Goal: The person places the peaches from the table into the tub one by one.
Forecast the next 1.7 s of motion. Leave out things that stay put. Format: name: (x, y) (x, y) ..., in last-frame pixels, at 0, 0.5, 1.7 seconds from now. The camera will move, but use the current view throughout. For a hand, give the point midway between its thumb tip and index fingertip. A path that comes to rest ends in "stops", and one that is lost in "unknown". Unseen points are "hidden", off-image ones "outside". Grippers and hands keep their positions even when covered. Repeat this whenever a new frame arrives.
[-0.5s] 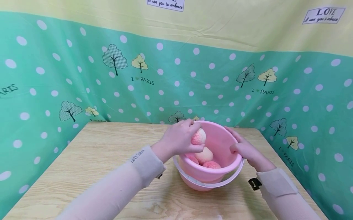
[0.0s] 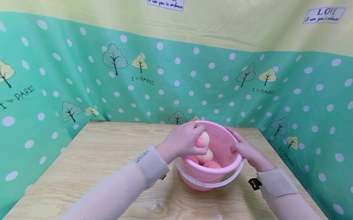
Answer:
pink and cream peach: (202, 139) (205, 142) (204, 160)

